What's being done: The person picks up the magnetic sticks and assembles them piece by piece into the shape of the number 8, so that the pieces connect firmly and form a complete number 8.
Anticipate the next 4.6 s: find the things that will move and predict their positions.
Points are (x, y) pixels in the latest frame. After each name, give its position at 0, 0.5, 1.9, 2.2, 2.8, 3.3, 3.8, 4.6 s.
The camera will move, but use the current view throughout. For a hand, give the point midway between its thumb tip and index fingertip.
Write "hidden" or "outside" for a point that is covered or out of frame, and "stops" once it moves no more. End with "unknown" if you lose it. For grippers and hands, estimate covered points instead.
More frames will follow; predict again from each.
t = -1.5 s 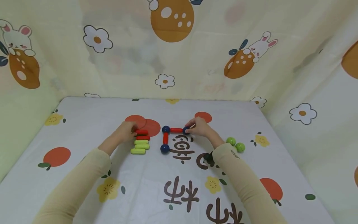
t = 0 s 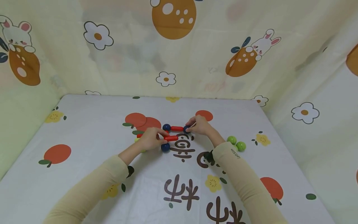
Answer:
red magnetic stick: (171, 138) (178, 145) stops
green magnetic ball: (232, 141) (232, 141) (232, 141) (232, 141) (232, 141) (232, 141) (231, 140) (205, 143)
left hand: (175, 138) (181, 144) (177, 145) stops
right hand: (192, 127) (192, 128) (192, 127) (192, 127) (205, 125) (228, 130) (233, 138) (210, 141)

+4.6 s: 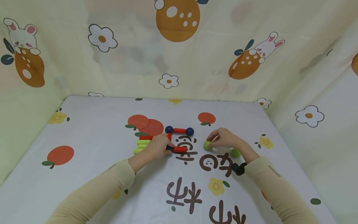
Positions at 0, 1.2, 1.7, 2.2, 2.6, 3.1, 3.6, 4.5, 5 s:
red magnetic stick: (146, 138) (146, 138) (146, 138) (146, 138) (146, 138) (148, 137) (156, 134) (176, 137) (185, 139)
green magnetic ball: (208, 146) (191, 151) stops
left hand: (179, 149) (179, 149) (180, 149) (168, 135) (157, 135) (154, 137) (162, 134) (185, 133) (191, 137)
right hand: (212, 143) (197, 149) stops

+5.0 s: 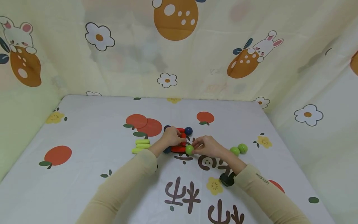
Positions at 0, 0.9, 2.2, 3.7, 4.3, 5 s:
dark blue magnetic ball: (189, 131) (189, 131) (189, 131) (186, 124) stops
dark blue magnetic ball: (167, 150) (167, 150) (167, 150) (166, 141) stops
red magnetic stick: (181, 130) (181, 130) (181, 130) (177, 123) stops
red magnetic stick: (167, 138) (167, 138) (167, 138) (166, 131) stops
red magnetic stick: (178, 149) (178, 149) (178, 149) (177, 141) stops
red magnetic stick: (183, 138) (189, 139) (189, 139) (187, 132) stops
green magnetic ball: (190, 150) (189, 150) (189, 150) (188, 141) stops
left hand: (189, 137) (195, 138) (177, 147) (174, 139) (173, 136) (149, 142)
right hand: (197, 149) (198, 148) (197, 150) (195, 140) stops

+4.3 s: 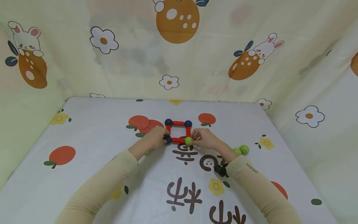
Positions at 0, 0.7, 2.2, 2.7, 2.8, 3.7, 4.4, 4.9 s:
lime green magnetic stick: (144, 142) (144, 142) (162, 150) (166, 151) stops
left hand: (175, 137) (151, 143) (169, 147) (171, 147) (171, 146) (173, 142) (173, 138) (175, 137)

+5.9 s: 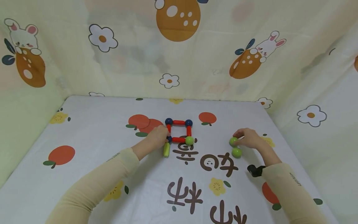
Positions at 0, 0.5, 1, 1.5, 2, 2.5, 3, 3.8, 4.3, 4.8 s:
green magnetic ball: (233, 142) (212, 143) (192, 155) (175, 161) (168, 161) stops
right hand: (237, 139) (217, 141) (198, 153) (182, 159) (175, 159) (174, 159) (177, 156) (192, 142) stops

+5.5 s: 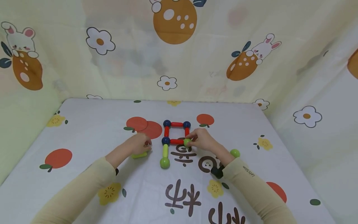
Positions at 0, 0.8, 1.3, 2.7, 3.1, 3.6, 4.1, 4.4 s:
lime green magnetic stick: (145, 148) (146, 148) (149, 145) (179, 162) (177, 163) stops
left hand: (158, 146) (153, 146) (155, 143) (183, 161) (181, 161) (180, 161) (175, 160) (175, 161)

